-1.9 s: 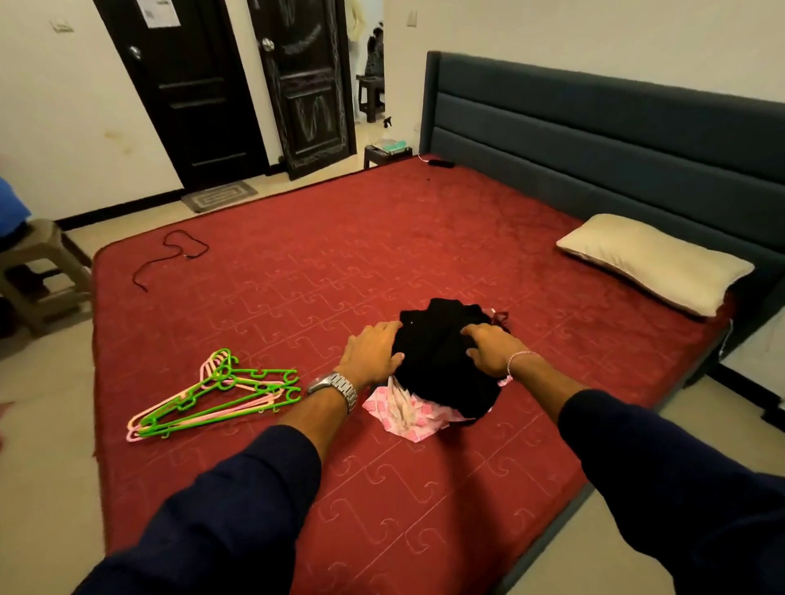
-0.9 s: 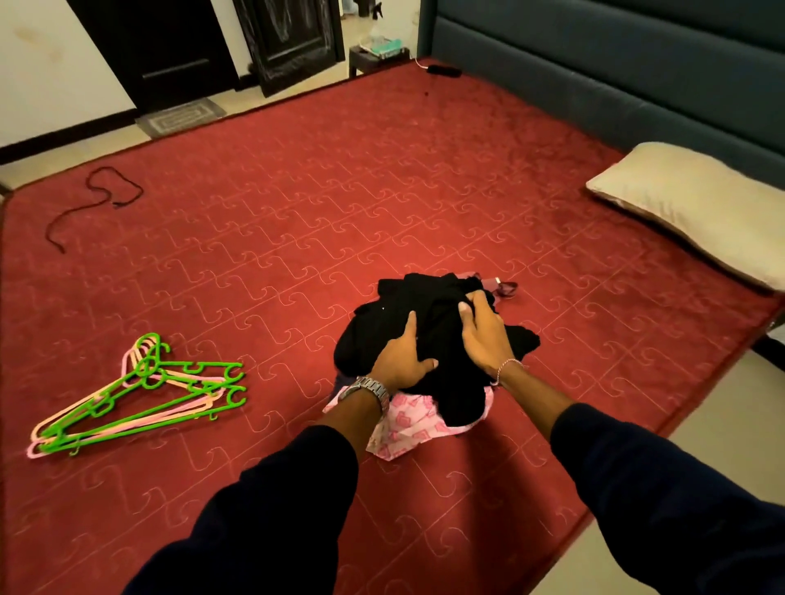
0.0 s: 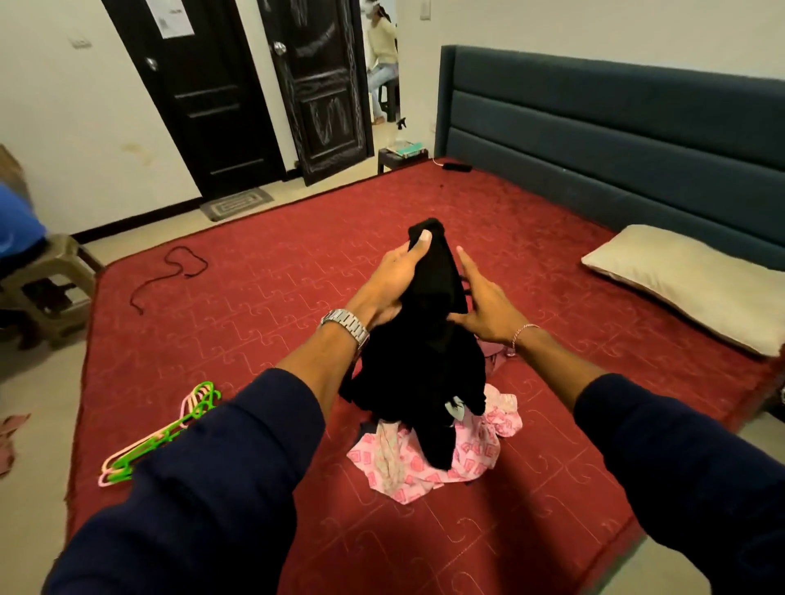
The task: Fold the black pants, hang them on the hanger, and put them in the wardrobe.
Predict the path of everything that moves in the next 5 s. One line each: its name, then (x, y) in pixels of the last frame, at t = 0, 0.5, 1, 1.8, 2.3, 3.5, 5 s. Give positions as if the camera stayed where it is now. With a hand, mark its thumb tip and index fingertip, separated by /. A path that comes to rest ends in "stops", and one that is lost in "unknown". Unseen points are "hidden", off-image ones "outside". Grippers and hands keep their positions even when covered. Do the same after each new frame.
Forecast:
black pants: (427, 319) (393, 324) (314, 320) (216, 331) outside outside (269, 255)
left hand: (430, 235)/(442, 247) (383, 119)/(402, 157) (309, 262)/(300, 254) (83, 185)/(100, 193) outside unknown
right hand: (439, 319)/(451, 255) (446, 295)/(437, 300) (357, 174)/(339, 176) (218, 160)/(181, 112) outside unknown

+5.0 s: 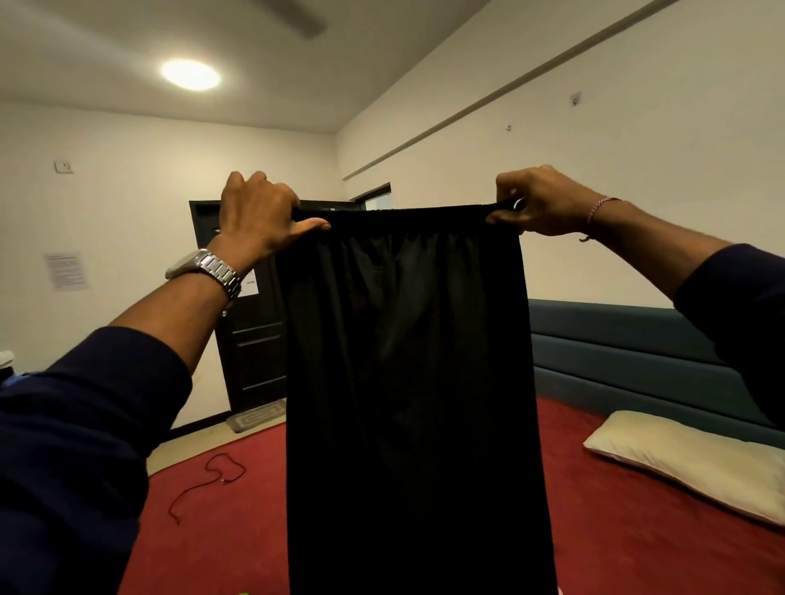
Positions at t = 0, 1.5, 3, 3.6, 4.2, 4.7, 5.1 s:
black pants: (415, 405) (433, 436) (446, 446) (424, 448) (442, 441) (425, 456) (409, 441)
left hand: (332, 222)/(283, 223) (361, 288)/(365, 280) (416, 295)/(403, 296) (380, 316)/(394, 281) (411, 281)/(406, 313) (438, 310)/(431, 298) (384, 264)/(383, 251)
right hand: (494, 221)/(508, 214) (466, 305)/(414, 323) (410, 278)/(412, 282) (413, 307)/(423, 294) (405, 282)/(411, 282) (438, 304)/(410, 321) (432, 464)/(422, 451)

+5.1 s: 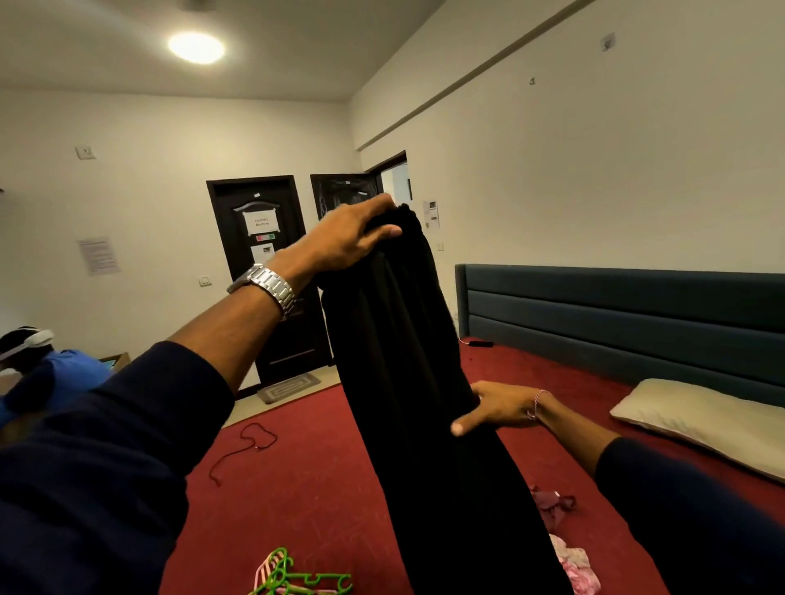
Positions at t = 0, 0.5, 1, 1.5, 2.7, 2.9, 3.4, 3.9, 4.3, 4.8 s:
black pants: (429, 411) (381, 453) (290, 532) (269, 560) (348, 544) (411, 531) outside outside outside outside
left hand: (398, 231)/(396, 217) (247, 264)/(247, 255) (239, 261)/(234, 252) (252, 254)/(237, 242) (155, 258)/(135, 251) (151, 349)/(137, 357) outside outside outside outside
right hand: (454, 434)/(444, 420) (428, 361)/(421, 375) (391, 401)/(389, 425) (311, 505)/outside (415, 451)/(404, 447) (467, 412)/(451, 410) (384, 551)/(365, 530) outside outside outside

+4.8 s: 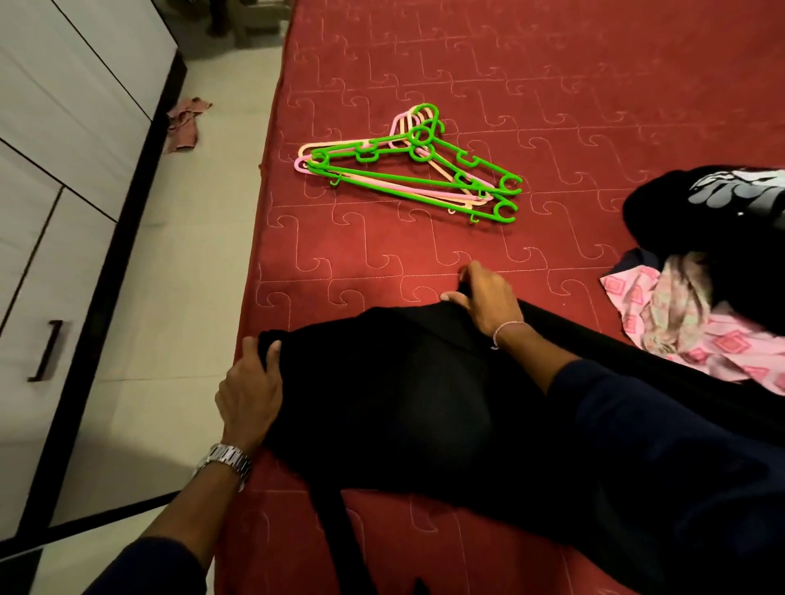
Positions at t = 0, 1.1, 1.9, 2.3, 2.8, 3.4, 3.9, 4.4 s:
black pants: (491, 423) (599, 465) (638, 460) (627, 454) (623, 451) (591, 440) (599, 444) (599, 446)
left hand: (274, 344)/(256, 352) (624, 352)/(623, 336) (662, 354)/(659, 357) (684, 364)/(671, 355) (685, 408)/(658, 400) (640, 363)/(617, 350) (627, 351)/(611, 348) (635, 378)/(617, 370)
right hand: (441, 300)/(466, 286) (742, 397)/(734, 383) outside outside outside outside outside outside

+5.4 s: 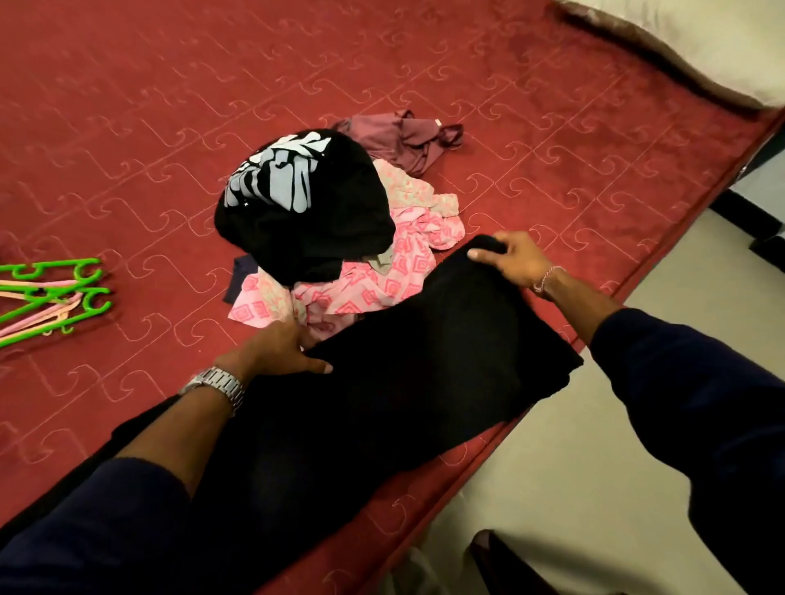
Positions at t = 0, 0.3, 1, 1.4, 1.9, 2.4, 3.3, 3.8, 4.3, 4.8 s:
black pants: (294, 442) (301, 442) (296, 452) (285, 449) (295, 445) (274, 461) (228, 459) (226, 483) (230, 480) (278, 444)
left hand: (327, 366)/(295, 365) (321, 341)/(300, 353) (304, 348)/(294, 337) (294, 404)/(282, 382) (144, 482)/(130, 454) (83, 503)/(66, 469) outside outside outside outside
right hand: (469, 258)/(486, 264) (477, 274)/(491, 250) (550, 316)/(571, 312) (346, 391)/(341, 360) (191, 432)/(188, 403) (105, 415)/(130, 420) (2, 587)/(24, 568) outside outside (167, 482)/(164, 451)

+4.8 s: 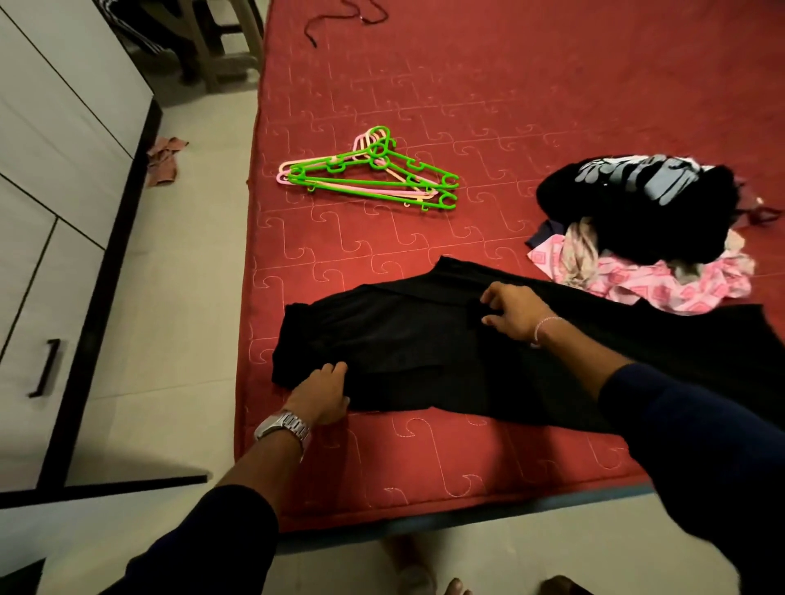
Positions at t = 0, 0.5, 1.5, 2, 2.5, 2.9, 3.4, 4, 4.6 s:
black pants: (527, 356) (490, 343) (490, 343) (490, 343) (490, 343) (486, 353) (505, 347) (585, 357) (594, 360)
green plastic hanger: (375, 169) (375, 169) (373, 174) (363, 175) (370, 182) (368, 163) (415, 199) (441, 294) (404, 318)
green plastic hanger: (373, 184) (373, 184) (373, 184) (373, 184) (388, 212) (395, 213) stops
left hand: (347, 399)/(342, 373) (358, 350)/(349, 340) (391, 269)/(360, 240) (394, 268)/(359, 239) (361, 269)/(331, 248) (328, 309)/(296, 304) (318, 306)/(304, 325) (443, 296)/(441, 301) (404, 301)/(456, 328)
right hand: (486, 322)/(487, 305) (448, 350)/(462, 330) (433, 182)/(448, 163) (420, 192)/(432, 179) (429, 195)/(428, 211) (418, 183)/(417, 192) (433, 272)/(428, 258) (471, 380)/(470, 345) (463, 305)/(481, 323)

